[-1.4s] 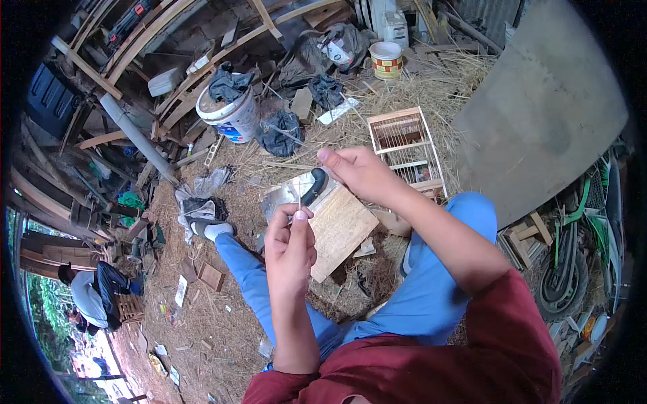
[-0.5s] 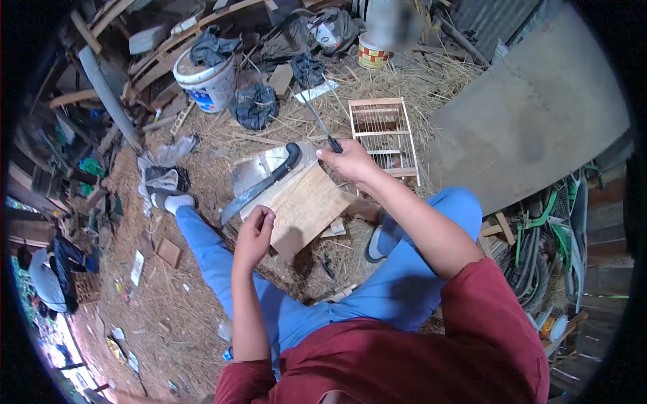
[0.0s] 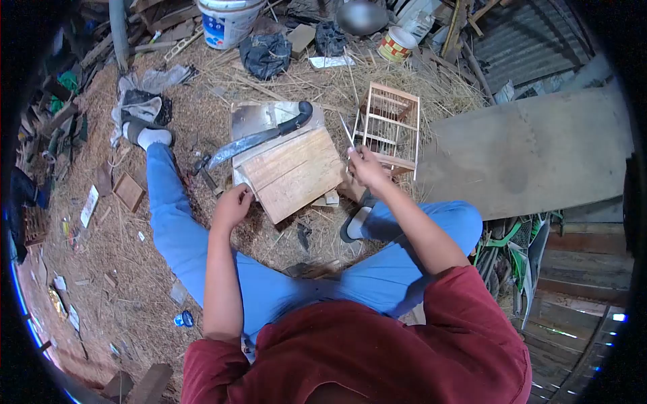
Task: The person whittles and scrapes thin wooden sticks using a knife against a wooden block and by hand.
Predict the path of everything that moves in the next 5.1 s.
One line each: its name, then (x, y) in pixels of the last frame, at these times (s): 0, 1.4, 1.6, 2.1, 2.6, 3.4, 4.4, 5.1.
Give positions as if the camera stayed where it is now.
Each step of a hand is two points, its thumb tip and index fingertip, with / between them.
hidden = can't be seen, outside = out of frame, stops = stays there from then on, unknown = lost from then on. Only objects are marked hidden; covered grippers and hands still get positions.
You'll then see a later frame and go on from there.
small black-handled knife: (350, 137) (310, 177) (307, 177) (307, 175) (305, 175) (300, 179) (297, 182) (302, 178)
right hand: (350, 148)/(350, 157) (313, 185)/(318, 197) (312, 186)/(317, 197) (311, 185)/(316, 196) (309, 185)/(313, 196) (303, 189)/(309, 200) stops

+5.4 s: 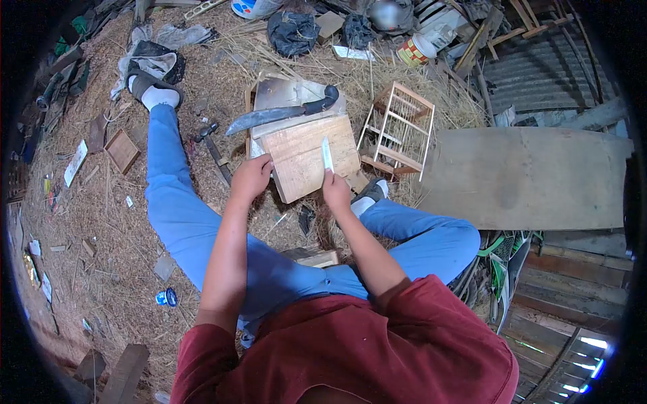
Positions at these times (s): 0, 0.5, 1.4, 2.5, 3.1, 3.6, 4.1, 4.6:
small black-handled knife: (328, 160) (322, 159) (309, 165) (327, 156) (312, 163) (311, 164) (319, 159) (323, 156)

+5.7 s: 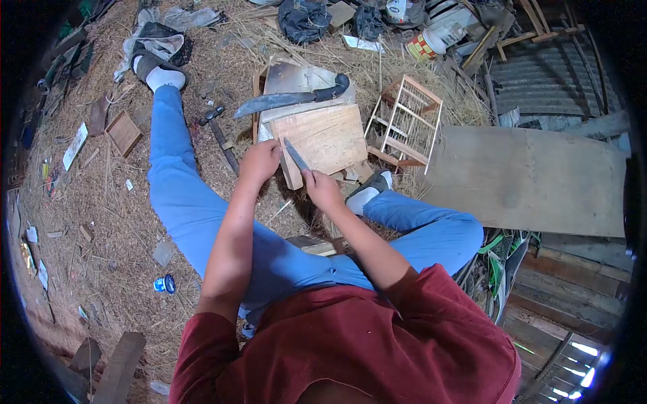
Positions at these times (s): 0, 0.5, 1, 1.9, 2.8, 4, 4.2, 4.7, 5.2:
small black-handled knife: (298, 161) (314, 150) (334, 143) (312, 155) (299, 160) (342, 125) (337, 129) (333, 142) (367, 146)
thin wooden stick: (305, 138) (293, 145) (300, 141) (302, 144) (308, 141) (293, 142) (294, 151) (294, 145) (315, 113)
left hand: (279, 149)/(276, 149) (271, 154)/(264, 154) (272, 148)/(268, 148) (282, 149)/(278, 151) (281, 149)/(278, 151) (266, 141)/(264, 139) (263, 152)/(263, 151) (283, 145)/(288, 140) (312, 138)/(321, 148)
right hand: (308, 168)/(311, 178) (318, 160)/(320, 172) (336, 154)/(336, 168) (319, 164)/(320, 177) (304, 170)/(307, 182) (336, 145)/(340, 144) (333, 150)/(342, 138) (320, 169)/(320, 173) (381, 168)/(368, 164)

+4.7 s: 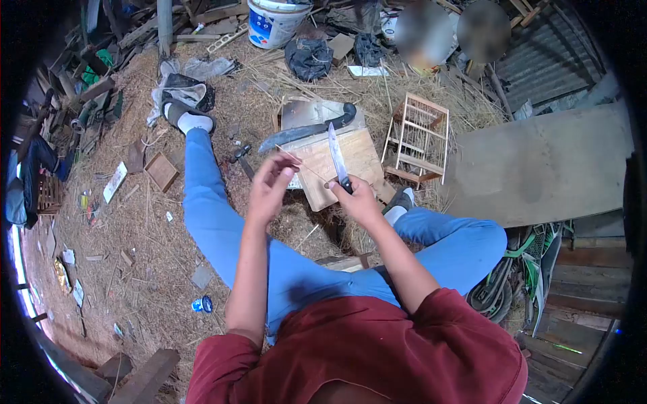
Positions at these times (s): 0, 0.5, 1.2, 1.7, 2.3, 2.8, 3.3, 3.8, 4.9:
small black-handled knife: (339, 162) (359, 157) (360, 186) (350, 171) (338, 217) (378, 134) (390, 120) (355, 163) (332, 184)
thin wooden stick: (303, 167) (307, 136) (381, 173) (360, 178) (357, 184) (365, 189) (360, 174) (327, 178) (323, 176)
left hand: (292, 167)/(296, 163) (307, 156)/(317, 163) (369, 201)/(376, 208) (351, 201)/(361, 208) (342, 224)/(350, 228) (354, 212)/(361, 221) (342, 192)/(343, 196) (301, 187)/(299, 185) (300, 184)/(301, 180)
right hand: (330, 186)/(332, 190) (373, 174)/(364, 173) (391, 187)/(401, 172) (380, 180)/(387, 170) (371, 220)/(384, 197) (400, 158)/(391, 165) (376, 148)/(373, 158) (356, 175)/(352, 184) (341, 191)/(342, 200)

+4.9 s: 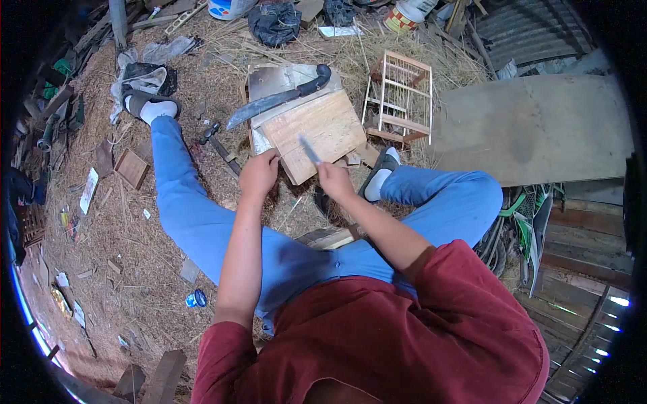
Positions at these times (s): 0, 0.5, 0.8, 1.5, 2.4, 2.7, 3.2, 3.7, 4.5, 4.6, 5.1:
small black-handled knife: (311, 154) (322, 148) (302, 161) (313, 152) (326, 143) (318, 145) (321, 144) (314, 148) (332, 138) stops
thin wooden stick: (300, 146) (302, 146) (304, 147) (302, 147) (302, 143) (300, 145) (300, 145) (298, 147) (287, 151) (287, 150) (300, 142)
left hand: (276, 158)/(277, 154) (278, 157)/(275, 157) (280, 158)/(275, 160) (280, 157)/(278, 156) (281, 157)/(279, 157) (281, 158)/(278, 157) (281, 158)/(278, 157) (281, 158)/(278, 157) (256, 173)/(251, 174) (258, 167)/(252, 169) (274, 154)/(270, 156)
right hand: (322, 160)/(324, 169) (323, 158)/(325, 169) (315, 166)/(318, 176) (324, 160)/(326, 169) (325, 157)/(329, 169) (318, 160)/(320, 168) (320, 158)/(322, 167) (318, 159)/(320, 170) (335, 147)/(337, 158) stops

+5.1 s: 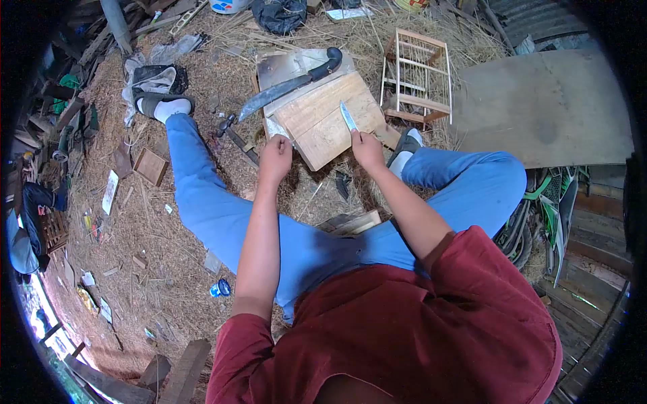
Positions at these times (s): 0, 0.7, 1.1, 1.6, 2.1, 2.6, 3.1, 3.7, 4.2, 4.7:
small black-handled knife: (350, 120) (316, 138) (327, 134) (334, 128) (319, 143) (325, 135) (329, 132) (329, 130) (333, 128) (327, 130)
right hand: (354, 130)/(357, 142) (329, 145)/(333, 156) (335, 144)/(339, 155) (336, 142)/(340, 151) (329, 148)/(334, 157) (328, 148)/(332, 157) (332, 143)/(336, 154) (330, 148)/(335, 157) (336, 142)/(341, 153) (330, 145)/(335, 156)

